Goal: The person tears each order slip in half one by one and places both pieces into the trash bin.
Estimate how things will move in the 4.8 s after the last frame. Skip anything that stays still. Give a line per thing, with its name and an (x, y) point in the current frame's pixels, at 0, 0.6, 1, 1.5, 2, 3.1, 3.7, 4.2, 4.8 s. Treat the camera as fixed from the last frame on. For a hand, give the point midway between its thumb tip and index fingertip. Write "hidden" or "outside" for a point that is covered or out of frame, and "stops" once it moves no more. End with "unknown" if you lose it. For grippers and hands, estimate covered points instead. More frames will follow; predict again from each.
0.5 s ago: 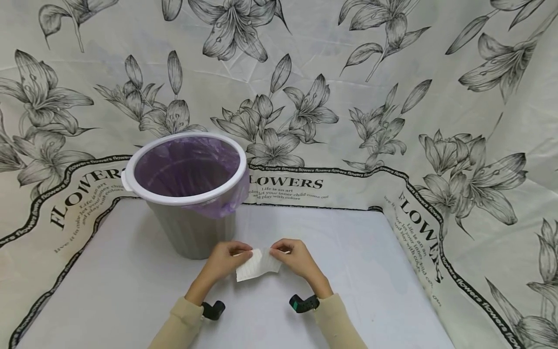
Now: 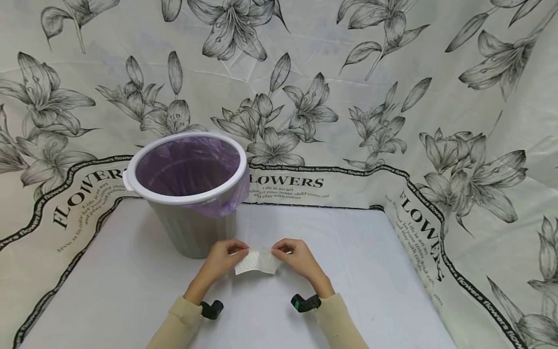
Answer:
half of white paper order slip: (248, 263) (248, 258) (247, 257) (245, 256) (237, 264) (232, 250) (218, 233) (209, 220) (196, 199)
half of white paper order slip: (269, 263) (270, 262) (271, 261) (272, 260) (277, 257) (276, 229) (254, 205) (243, 192) (223, 171)
left hand: (257, 250) (255, 249) (252, 248) (249, 247) (242, 251) (237, 242) (221, 225) (211, 211) (198, 192)
right hand: (280, 251) (283, 251) (285, 250) (289, 250) (294, 249) (293, 222) (274, 198) (264, 184) (242, 162)

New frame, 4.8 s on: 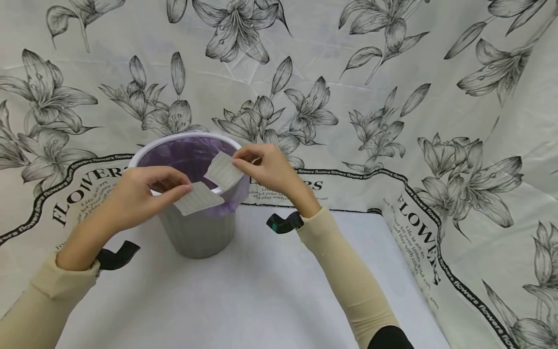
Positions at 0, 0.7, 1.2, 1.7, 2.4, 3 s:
half of white paper order slip: (197, 199) (181, 169) (176, 155) hidden hidden hidden
left hand: (200, 191) (186, 159) (180, 143) (189, 150) (157, 163) (133, 182)
right hand: (243, 163) (229, 155) (226, 159) (232, 155) (265, 173) (291, 186)

